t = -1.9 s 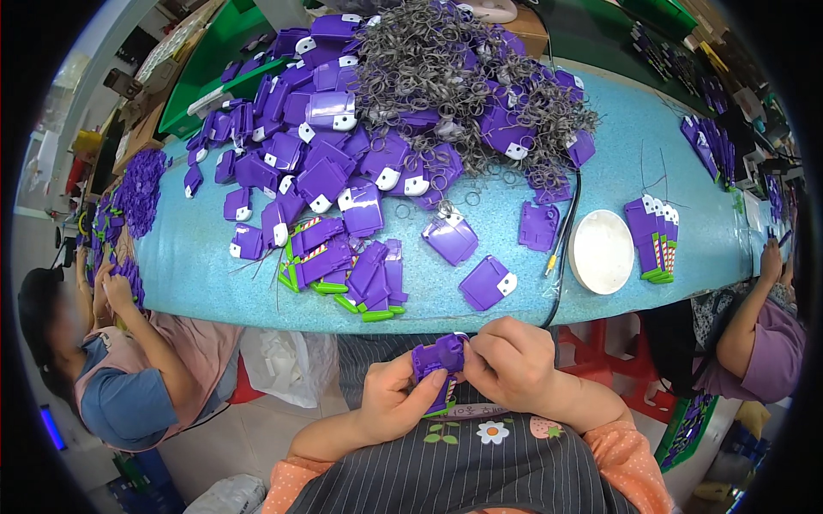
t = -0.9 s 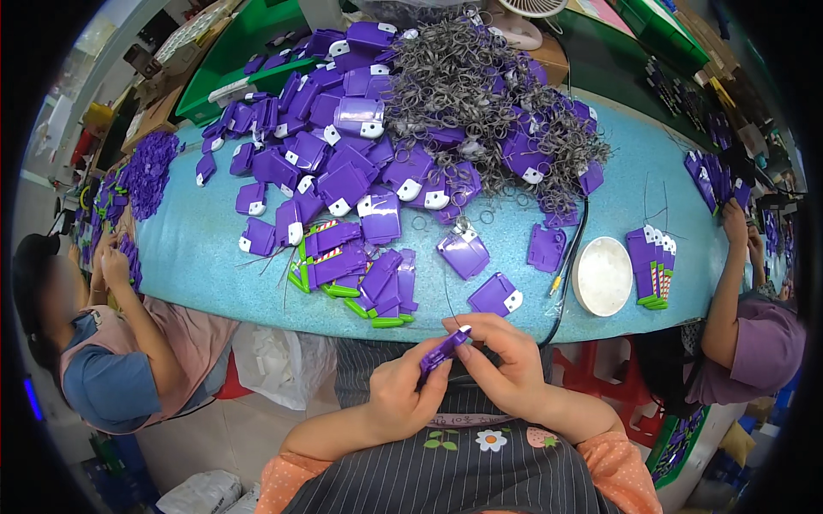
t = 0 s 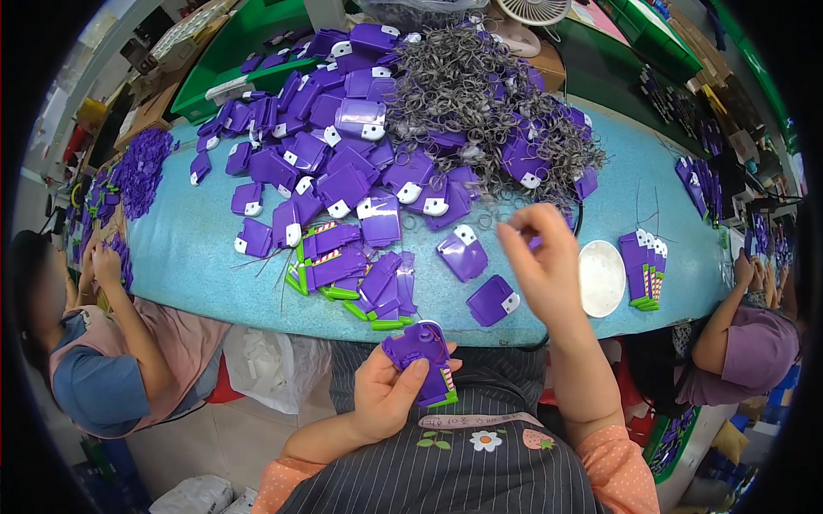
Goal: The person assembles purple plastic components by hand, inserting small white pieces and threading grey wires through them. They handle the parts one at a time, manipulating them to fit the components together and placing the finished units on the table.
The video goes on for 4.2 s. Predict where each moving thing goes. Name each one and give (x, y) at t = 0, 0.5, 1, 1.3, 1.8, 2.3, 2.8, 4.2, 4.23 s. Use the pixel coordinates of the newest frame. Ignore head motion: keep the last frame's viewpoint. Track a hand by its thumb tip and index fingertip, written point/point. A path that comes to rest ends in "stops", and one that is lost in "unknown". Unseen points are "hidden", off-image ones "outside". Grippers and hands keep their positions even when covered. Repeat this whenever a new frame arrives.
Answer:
purple housing with striped green-tipped insert and wire: (424, 360) (485, 276) (472, 245) (510, 296) (504, 298) (521, 303) (519, 304) (508, 374) (508, 378)
grey metal torsion spring: hidden (523, 267) (584, 261) (544, 289) (541, 305) (554, 315) hidden (528, 369) (529, 372)
left hand: (422, 365)/(433, 336) (483, 269)/(490, 248) (466, 229)/(474, 217) (504, 286)/(512, 264) (498, 287)/(504, 270) (516, 285)/(529, 279) (520, 304)/(518, 300) (495, 390)/(510, 368) (496, 394)/(512, 373)
right hand: (501, 233)/(512, 231) (531, 272)/(535, 269) (600, 263)/(593, 266) (568, 283)/(550, 282) (564, 295)/(545, 298) (566, 311)/(548, 320) (542, 351)/(547, 339) (543, 363)/(551, 354) (542, 367)/(552, 356)

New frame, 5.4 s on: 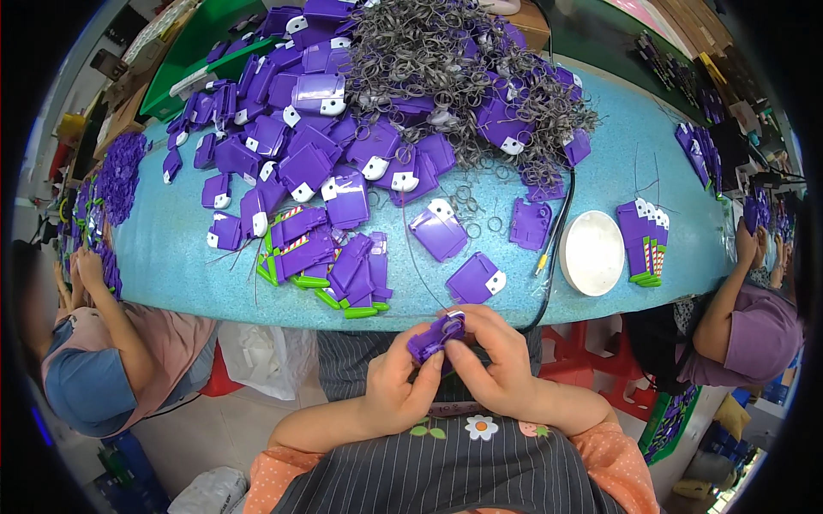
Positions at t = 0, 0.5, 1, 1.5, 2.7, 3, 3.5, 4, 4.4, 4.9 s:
purple housing with striped green-tipped insert and wire: (435, 339) (450, 353) (446, 360) (433, 373) (449, 384) (443, 367) (446, 346) (571, 301) (637, 229) (630, 239)
purple cover with white corner: (476, 280) (476, 280) (476, 280) (503, 284) (455, 371) (445, 359) (441, 338) (571, 296) (633, 220) (624, 220)
purple housing half with white corner: (438, 231) (438, 231) (438, 231) (438, 231) (438, 231) (438, 231) (438, 231) (438, 231) (436, 243) (442, 333)
grey metal torsion spring: (450, 326) (456, 333) (462, 339) (444, 336) hidden hidden hidden hidden hidden hidden
left hand: (437, 358)/(437, 327) (449, 368)/(448, 335) (443, 368)/(454, 338) (434, 382)/(443, 341) (449, 387)/(450, 363) (453, 369)/(459, 348) (439, 344)/(442, 323) (476, 335)/(453, 276) (430, 277)/(421, 229) (440, 366)/(440, 301)
right hand: (455, 344)/(448, 323) (470, 345)/(463, 329) (475, 356)/(479, 358) (509, 297)/(522, 284) (472, 366)/(484, 351) (459, 377)/(471, 351) (469, 368)/(472, 360) (566, 314)/(578, 302) (637, 239)/(657, 221) (441, 368)/(455, 302)

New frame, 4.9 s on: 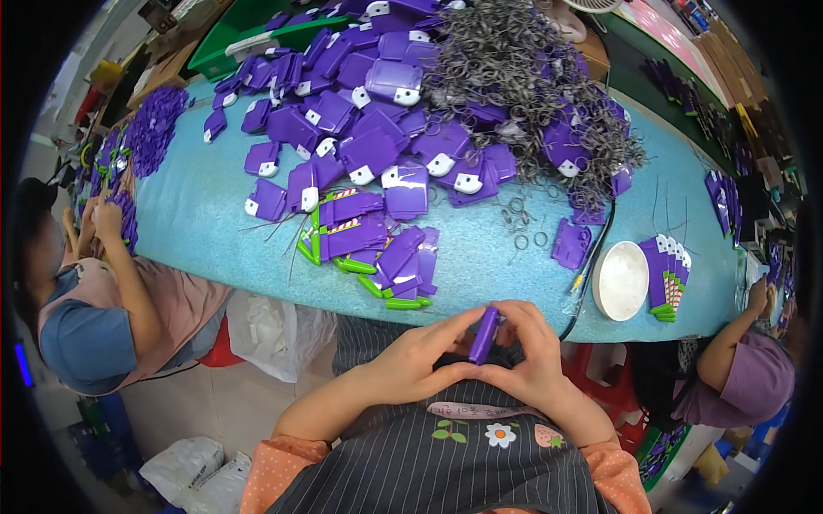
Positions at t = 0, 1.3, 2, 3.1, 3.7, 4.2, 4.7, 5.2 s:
purple housing half with white corner: (481, 334) (451, 285) (459, 325) (478, 342) (483, 361) (464, 334) (468, 330) (461, 323)
purple cover with white corner: (487, 335) (515, 289) stops
purple striped insert with green tip and wire: (395, 260) (463, 337) (466, 364) (471, 381) (467, 380) (464, 379) (477, 371) (475, 362)
left hand: (471, 367)/(483, 303) (437, 288)/(458, 269) (456, 339)/(469, 307) (468, 359)/(485, 335) (474, 370)/(488, 340) (460, 348)/(473, 318) (467, 349)/(471, 319) (459, 338)/(470, 306)
right hand: (470, 369)/(495, 307) (489, 368)/(473, 343) (503, 330)/(509, 313) (510, 336)/(517, 327) (502, 336)/(504, 331) (535, 280)/(555, 263) (486, 337)/(478, 318) (545, 253)/(553, 244)

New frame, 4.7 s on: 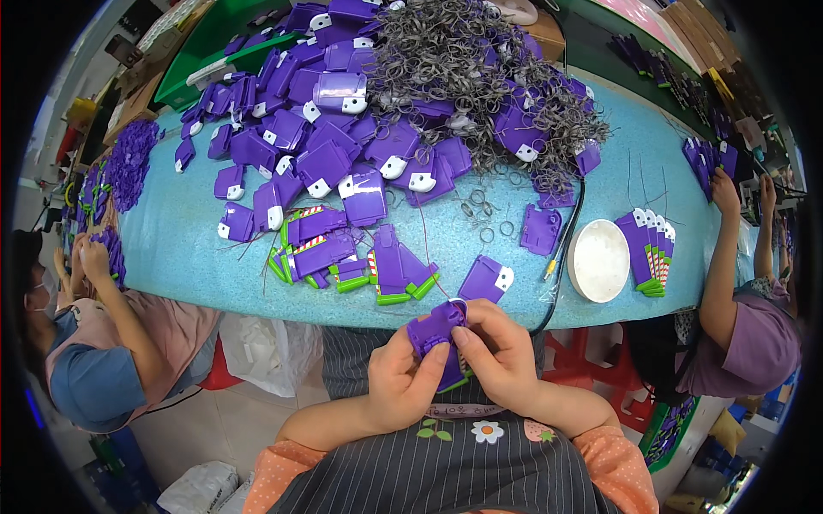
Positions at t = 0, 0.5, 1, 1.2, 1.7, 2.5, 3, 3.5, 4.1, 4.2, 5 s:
purple housing half with white corner: (437, 330) (428, 325) (446, 336) (455, 337) (476, 335) (439, 357) (453, 369) (465, 370) (472, 362) (448, 337) (500, 344)
purple cover with white corner: (486, 281) (486, 281) (486, 281) (486, 281) (486, 281) (485, 293) (456, 365) (470, 364) (475, 357) (446, 331) (507, 336)
purple striped insert with green tip and wire: (451, 370) (449, 359) (467, 379) (468, 379) (473, 385) (439, 404) (443, 409) (456, 409) (482, 389) (476, 363) (616, 279)
grey metal torsion spring: (507, 229) (510, 229) (604, 260) (611, 263) (501, 332) (451, 341) hidden hidden hidden hidden hidden
left hand: (442, 349)/(442, 319) (431, 339)/(439, 305) (446, 351)/(460, 323) (454, 354)/(469, 325) (472, 357)/(487, 323) (439, 383)/(449, 346) (453, 397)/(466, 355) (460, 383)/(467, 360) (473, 370)/(478, 350) (444, 345)/(448, 322) (458, 348)/(459, 310)
right hand: (459, 335)/(449, 317) (516, 243)/(523, 233) (615, 267)/(622, 271) (622, 271)/(627, 276) (519, 335)/(513, 332) (487, 306)/(503, 286) (468, 361)/(459, 338) (485, 360)/(486, 337) (490, 365)/(501, 341) (488, 365)/(495, 346) (512, 355)/(521, 332)

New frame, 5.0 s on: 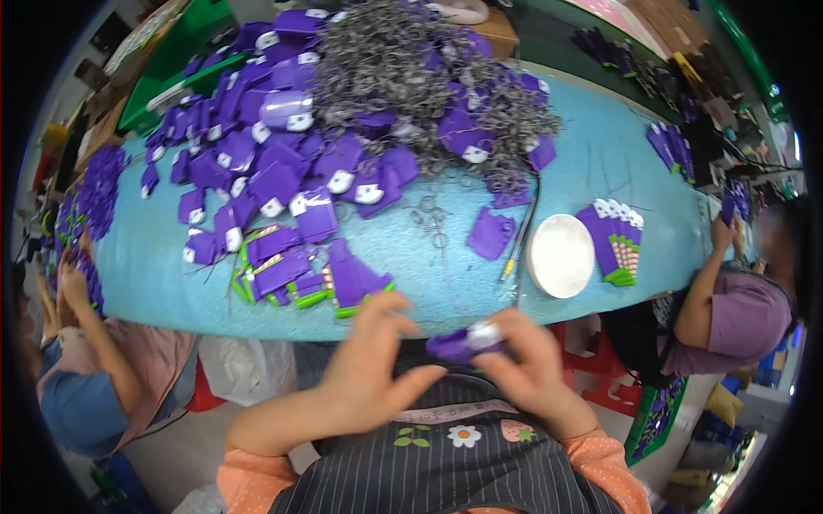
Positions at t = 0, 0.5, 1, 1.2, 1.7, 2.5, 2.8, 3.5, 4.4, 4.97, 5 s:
purple housing half with white corner: (462, 348) (598, 222) hidden hidden hidden hidden hidden hidden hidden hidden hidden
purple cover with white corner: (463, 342) (597, 220) stops
purple striped insert with green tip and wire: (575, 278) (616, 245) (612, 260) stops
purple housing half with white corner: (314, 215) (316, 200) (422, 330) (400, 316) (302, 301) (436, 365) (369, 332) (407, 362) (391, 336) (306, 336) (308, 338)
purple cover with white corner: hidden hidden (421, 334) (423, 334) (434, 295) stops
purple striped insert with green tip and wire: (345, 278) (345, 278) (345, 278) (345, 278) (373, 270) (411, 407) (386, 374) hidden (408, 382) (353, 362) (354, 364)
left hand: (420, 355)/(416, 317) (295, 224)/(301, 187) (408, 356)/(423, 317) (385, 337)/(386, 297) (296, 310)/(312, 288) (429, 360)/(447, 356) (374, 345)/(387, 319) (407, 372)/(406, 343) (399, 356)/(399, 328) (319, 352)/(312, 315) (320, 357)/(312, 319)
right hand: (475, 359)/(483, 336) (607, 232)/(619, 225) (426, 362)/(434, 289) (432, 352)/(446, 290) (386, 315)/(382, 292) (404, 325)/(378, 315) (431, 334)/(422, 308) (411, 347)/(421, 331) (409, 347)/(401, 327) (366, 243)/(365, 237) (359, 237)/(359, 231)

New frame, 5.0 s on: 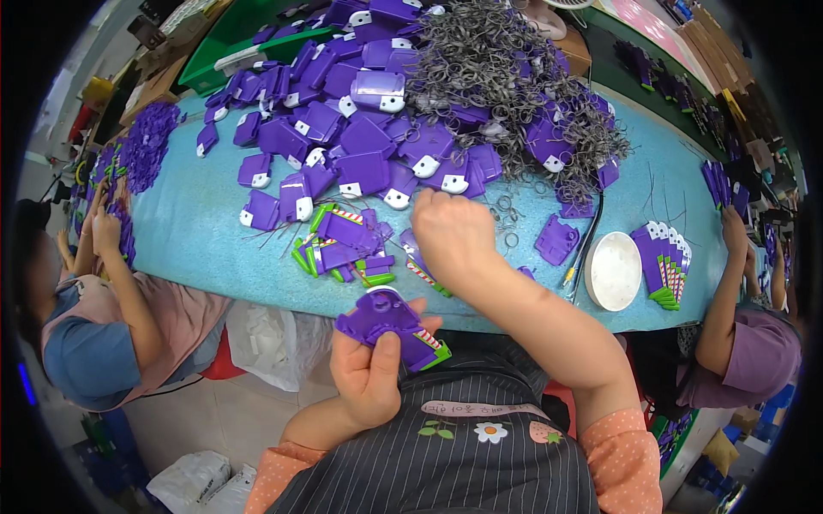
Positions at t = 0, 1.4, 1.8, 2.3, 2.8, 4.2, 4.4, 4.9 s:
purple housing half with white corner: (378, 319) (511, 346) (507, 397) (474, 360) (485, 362) (469, 347) (484, 352) (646, 244)
purple cover with white corner: (525, 275) (525, 275) (525, 275) (531, 354) (494, 357) (477, 343) (495, 345) (646, 239)
purple striped insert with green tip and wire: (423, 348) (501, 389) (485, 399) (467, 409) (474, 408) (493, 368) (504, 361) (657, 265)
grey metal torsion spring: hidden (535, 341) (524, 403) (489, 344) hidden hidden hidden hidden
left hand: (387, 338)/(384, 300) (503, 369)/(519, 337) (494, 410)/(513, 388) (471, 392)/(484, 351) (489, 384)/(495, 359) (476, 352)/(477, 335) (490, 365)/(484, 346) (354, 221)/(339, 190)
right hand: (428, 227)/(428, 221) (543, 352)/(546, 348) (541, 375)/(542, 365) (534, 354)/(539, 331) (499, 361)/(499, 329) (493, 377)/(494, 369) (495, 372)/(498, 357) (653, 250)/(657, 242)

